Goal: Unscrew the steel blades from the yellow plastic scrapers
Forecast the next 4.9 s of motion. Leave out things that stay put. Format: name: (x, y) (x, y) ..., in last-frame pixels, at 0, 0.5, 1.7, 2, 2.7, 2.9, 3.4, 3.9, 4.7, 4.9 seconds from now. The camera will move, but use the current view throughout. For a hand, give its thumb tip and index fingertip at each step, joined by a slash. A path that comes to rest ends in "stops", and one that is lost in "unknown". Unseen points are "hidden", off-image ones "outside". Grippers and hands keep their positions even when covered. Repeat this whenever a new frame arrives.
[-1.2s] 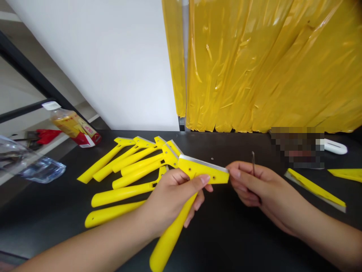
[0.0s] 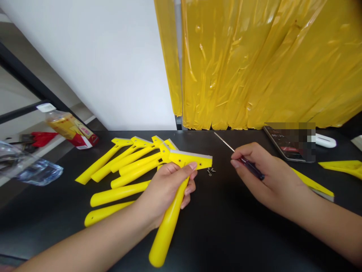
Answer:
yellow plastic scraper with steel blade: (178, 195) (178, 195) (179, 194) (179, 194) (182, 208) (183, 209) stops
small screwdriver with dark translucent handle: (242, 159) (238, 162) (237, 164) (237, 164) (261, 166) (260, 173) (253, 182) stops
small steel screw: hidden hidden hidden hidden (213, 174) (210, 178) stops
left hand: (198, 161)/(194, 180) (198, 161)/(194, 179) (196, 163)/(193, 177) (196, 163)/(193, 178) (199, 172)/(195, 186) (202, 175)/(197, 190) (204, 177)/(199, 191) (206, 178)/(198, 186) stops
right hand: (233, 166)/(231, 158) (231, 166)/(229, 164) (230, 169)/(230, 167) (231, 168)/(231, 166) (250, 170)/(256, 163) (247, 179)/(254, 169) (241, 187)/(242, 182) (240, 187)/(242, 184) (238, 186)/(242, 187) (240, 187)/(242, 183)

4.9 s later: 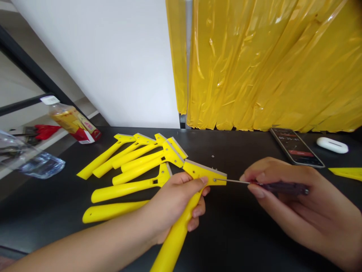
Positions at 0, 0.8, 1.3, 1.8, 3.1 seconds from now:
yellow plastic scraper with steel blade: (189, 210) (187, 213) (189, 209) (179, 191) (180, 190)
small screwdriver with dark translucent handle: (265, 185) (268, 186) (254, 179) (253, 178) (243, 172)
small steel screw: (215, 180) (216, 180) (214, 180) (204, 162) (203, 164)
left hand: (210, 176)/(203, 188) (211, 177)/(205, 187) (208, 176)/(202, 191) (201, 165)/(188, 196) (200, 165)/(187, 188)
right hand: (249, 190)/(253, 186) (253, 195)/(261, 186) (253, 185)/(249, 181) (253, 190)/(256, 186) (247, 177)/(249, 177)

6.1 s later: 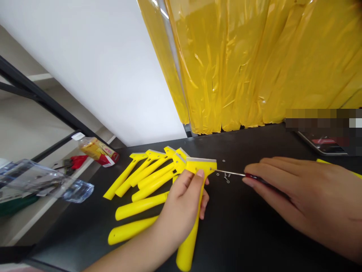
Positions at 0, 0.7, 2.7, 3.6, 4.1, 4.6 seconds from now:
yellow plastic scraper with steel blade: (196, 202) (197, 198) (225, 232) (224, 232) (221, 231) (234, 244)
small screwdriver with dark translucent handle: hidden (249, 151) (267, 177) (266, 179) (266, 181) (263, 188)
small steel screw: (210, 168) (215, 167) (264, 219) (261, 224) (258, 223) (281, 249)
left hand: (205, 168)/(206, 184) (202, 165)/(205, 172) (245, 203)/(243, 235) (245, 207)/(236, 230) (242, 205)/(233, 234) (252, 218)/(256, 245)

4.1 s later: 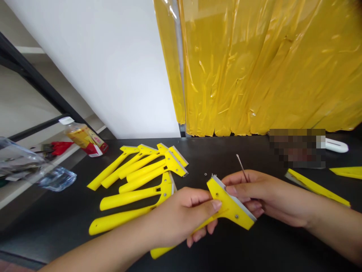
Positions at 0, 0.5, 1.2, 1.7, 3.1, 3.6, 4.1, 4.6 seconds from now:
yellow plastic scraper with steel blade: (205, 223) (214, 234) (215, 235) (210, 227) (186, 188) (182, 187) (184, 189) (185, 191)
small screwdriver with dark translucent handle: (247, 181) (244, 188) (245, 188) hidden (244, 162) (237, 152) (235, 157) (234, 158)
small steel screw: (236, 217) (252, 237) (254, 241) (246, 226) (209, 162) (203, 157) (204, 159) (205, 160)
left hand: (225, 200)/(214, 227) (232, 210)/(233, 235) (233, 212)/(240, 235) (227, 204)/(229, 225) (193, 161)/(191, 169) (188, 157)/(186, 162) (189, 159)/(186, 165) (190, 160)/(190, 166)
right hand: (225, 191)/(220, 200) (221, 202)/(219, 207) (224, 198)/(220, 205) unknown

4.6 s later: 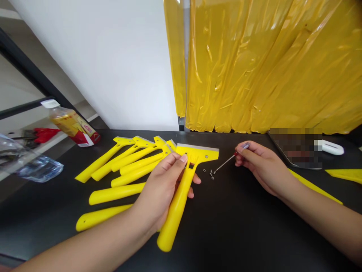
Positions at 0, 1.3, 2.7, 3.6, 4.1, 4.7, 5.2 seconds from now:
yellow plastic scraper with steel blade: (184, 187) (188, 191) (186, 192) (194, 203) (199, 212) stops
small screwdriver with dark translucent handle: (234, 156) (233, 156) (245, 156) (253, 155) (246, 159) stops
small steel screw: (206, 156) (213, 162) (208, 163) (223, 181) (232, 194) stops
small steel screw: hidden hidden (220, 175) (216, 174) (211, 178) stops
left hand: (190, 155)/(190, 162) (201, 165)/(194, 164) (199, 165)/(192, 165) (209, 181)/(205, 178) (216, 192)/(217, 189) stops
right hand: (236, 148)/(237, 152) (237, 147)/(236, 152) (246, 149)/(246, 150) (261, 149)/(255, 149) (254, 153)/(249, 153) stops

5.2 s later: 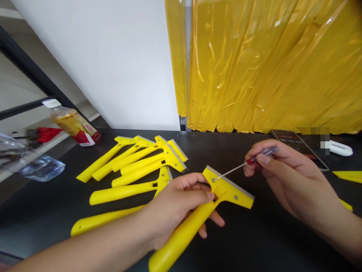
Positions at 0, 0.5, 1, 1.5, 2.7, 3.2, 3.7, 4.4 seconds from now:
yellow plastic scraper with steel blade: (201, 215) (201, 216) (199, 215) (194, 213) (193, 212) (194, 213) (194, 213) (193, 208)
small screwdriver with dark translucent handle: (249, 162) (249, 162) (254, 172) hidden (245, 191) (245, 193) (245, 189) (245, 184)
small steel screw: (236, 197) (236, 198) (230, 196) (222, 188) (220, 186) (221, 187) (221, 187) (219, 179)
small steel screw: (213, 181) (213, 181) (214, 181) hidden (208, 175) (208, 175) (208, 173) (207, 170)
left hand: (220, 194)/(218, 192) (220, 195)/(220, 193) (221, 195)/(218, 192) (213, 188)/(213, 183) (211, 187)/(210, 182) (212, 188)/(212, 182) (212, 188)/(208, 183) (211, 185)/(210, 177)
right hand: (257, 156)/(253, 156) (256, 155)/(251, 156) (255, 172)/(254, 167) unknown

